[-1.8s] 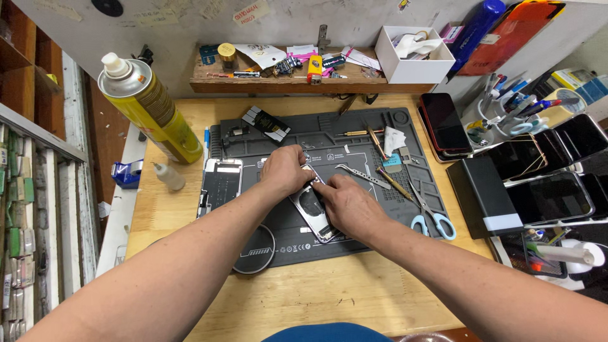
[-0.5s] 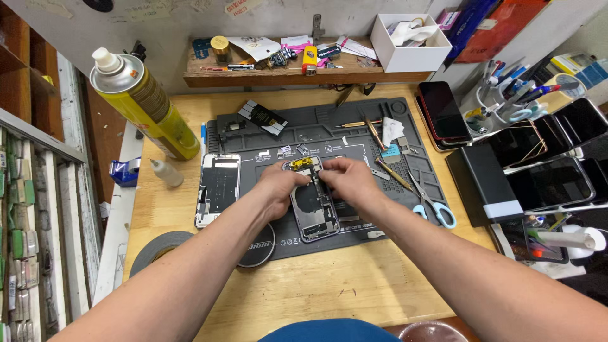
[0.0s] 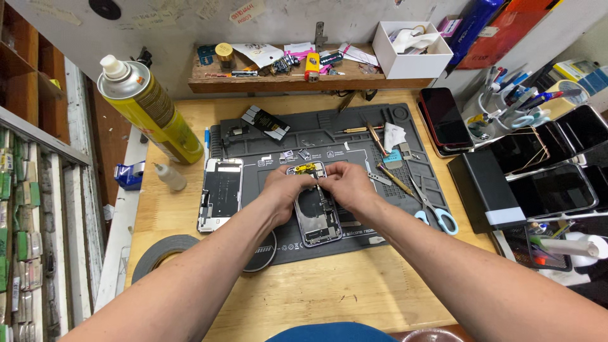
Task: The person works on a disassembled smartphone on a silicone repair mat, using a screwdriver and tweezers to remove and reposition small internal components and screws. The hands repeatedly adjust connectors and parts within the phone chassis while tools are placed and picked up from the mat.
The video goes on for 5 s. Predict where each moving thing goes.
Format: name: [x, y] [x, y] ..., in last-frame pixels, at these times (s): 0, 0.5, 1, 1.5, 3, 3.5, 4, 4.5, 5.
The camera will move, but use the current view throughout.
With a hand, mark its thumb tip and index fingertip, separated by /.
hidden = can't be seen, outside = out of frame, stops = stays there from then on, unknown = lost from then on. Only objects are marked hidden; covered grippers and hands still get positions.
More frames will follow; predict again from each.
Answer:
open smartphone chassis: [314, 205] [314, 203] [317, 206] [302, 191] stops
gold precision screwdriver: [358, 130] [358, 130] [358, 130] [358, 130] hidden [369, 125] [358, 121] [328, 136] [337, 130]
copper precision screwdriver: [376, 139] [376, 139] [376, 139] [376, 139] [390, 127] [438, 130] [389, 123] [357, 122] hidden
left hand: [314, 181]/[308, 170] [303, 168]/[304, 165] [301, 182]/[294, 170] [285, 192]/[284, 181] [377, 134]/[386, 120] [349, 133]/[354, 124] [356, 124]/[353, 117] [327, 154]/[326, 153] [320, 116]/[310, 119]
right hand: [319, 182]/[319, 177] [320, 179]/[319, 175] [325, 182]/[321, 173] [313, 227]/[314, 170] [388, 128]/[397, 133] [457, 135]/[451, 141] [407, 125]/[406, 133] [372, 115]/[377, 123] [357, 106]/[355, 112]

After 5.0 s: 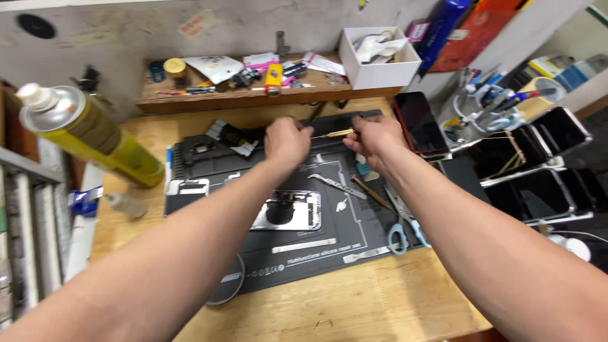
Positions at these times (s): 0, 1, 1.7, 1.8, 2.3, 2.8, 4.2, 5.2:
open smartphone chassis: [284, 210] [284, 210] [284, 210] [284, 210] [294, 217] stops
gold precision screwdriver: [340, 133] [345, 149] [312, 142] [307, 142] [304, 142] [316, 156] [325, 163] [330, 171]
gold precision screwdriver: [328, 146] [347, 133] stops
left hand: [312, 130]/[302, 132] [256, 163]/[259, 162] [247, 167]/[256, 167] [245, 181]/[252, 177] [258, 199]/[263, 193] [287, 183]/[281, 173] [300, 198]/[293, 201] [301, 203]/[296, 203]
right hand: [351, 118]/[350, 125] [323, 149]/[321, 156] [296, 146]/[296, 146] [290, 145]/[291, 145] [289, 141]/[290, 143] [312, 145]/[316, 155] [316, 166]/[352, 136] [321, 173]/[357, 145]

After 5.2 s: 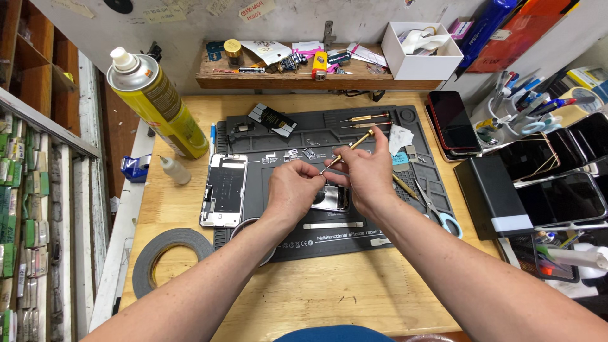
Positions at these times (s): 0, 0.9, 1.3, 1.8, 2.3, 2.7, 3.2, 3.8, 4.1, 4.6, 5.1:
gold precision screwdriver: [349, 149] [353, 141] [366, 126] [371, 122] [376, 125] [378, 126] [379, 127] [380, 127] [376, 136] [360, 158] [341, 184]
left hand: [321, 179]/[316, 179] [281, 162]/[279, 160] [267, 148]/[266, 146] [314, 158]/[322, 145] [319, 158]/[329, 143] [316, 159]/[320, 149] [320, 142]/[330, 134] [325, 155]/[329, 142] [297, 154]/[296, 148] [303, 216]/[301, 171] [304, 216]/[298, 170]
right hand: [342, 149]/[374, 127] [344, 141]/[365, 129] [356, 128]/[366, 127] [360, 121]/[370, 120] [369, 122]/[379, 122] [369, 125]/[380, 125] [369, 126]/[380, 125] [370, 126]/[381, 125] [366, 140]/[393, 118] [334, 224]/[327, 161] [335, 220]/[327, 160]

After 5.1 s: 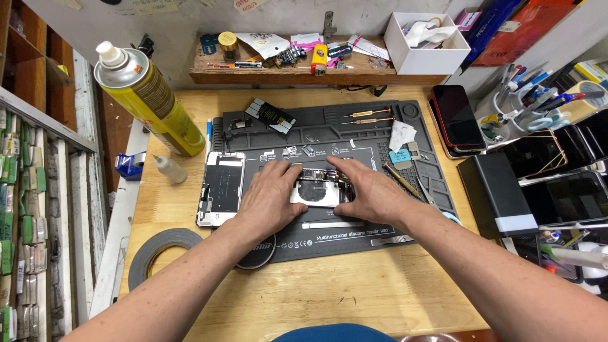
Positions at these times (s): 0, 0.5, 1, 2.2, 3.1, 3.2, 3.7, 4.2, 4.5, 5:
gold precision screwdriver: [343, 179] [344, 179] [336, 179] [367, 117] [356, 141] [355, 141] [353, 142] [354, 142] [358, 141] [344, 140]
left hand: [305, 212]/[299, 164] [302, 212]/[287, 171] [303, 212]/[288, 173] [303, 212]/[286, 171] [330, 171]/[322, 169] [328, 171]/[322, 170] [327, 172]/[321, 176] [327, 172]/[320, 176] [322, 176]/[313, 168] [323, 204]/[317, 176]
right hand: [337, 215]/[329, 155] [335, 215]/[334, 155] [328, 215]/[329, 155] [358, 116]/[357, 117] [348, 135]/[383, 120] [348, 136]/[381, 119] [346, 138]/[380, 119] [347, 139]/[381, 119] [350, 139]/[388, 113] [338, 143]/[357, 111]

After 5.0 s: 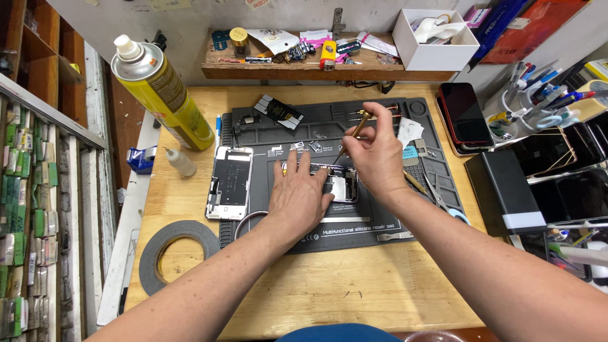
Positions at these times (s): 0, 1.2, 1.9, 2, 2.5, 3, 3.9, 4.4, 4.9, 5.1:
gold precision screwdriver: [352, 135] [347, 139] [333, 147] [334, 150] hidden hidden hidden hidden [342, 137] [380, 121]
right hand: [346, 138]/[366, 106] [339, 146]/[353, 111] [329, 144]/[330, 130] [331, 143]/[329, 129] [331, 150]/[323, 139] [334, 152]/[323, 138] [332, 151]/[317, 131] [337, 150]/[318, 132] [339, 131]/[343, 125] [382, 111]/[392, 107]

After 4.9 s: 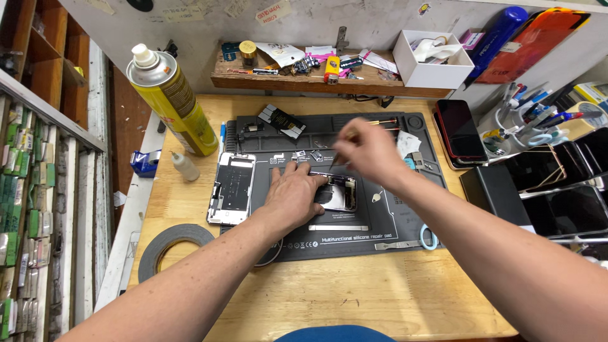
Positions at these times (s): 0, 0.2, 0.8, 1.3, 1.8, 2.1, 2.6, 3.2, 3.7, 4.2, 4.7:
gold precision screwdriver: [342, 149] [378, 136] [372, 132] [356, 137] [347, 149] [348, 150] [348, 149] [346, 150] [333, 156] [325, 162] [324, 161]
left hand: [320, 214]/[326, 181] [320, 215]/[325, 180] [322, 214]/[327, 181] [319, 164]/[308, 154] [315, 164]/[307, 165] [315, 166]/[308, 167] [315, 172]/[310, 174] [316, 179]/[306, 175] [290, 190]/[284, 172] [309, 204]/[285, 165] [310, 207]/[286, 169]
right hand: [340, 143]/[343, 138] [381, 126]/[390, 122] [368, 127]/[375, 120] [363, 128]/[370, 124] [352, 141]/[357, 136] [351, 141]/[357, 134] [348, 143]/[354, 127] [347, 145]/[352, 127] [329, 154]/[332, 139] [320, 160]/[323, 144] [321, 159]/[323, 144]

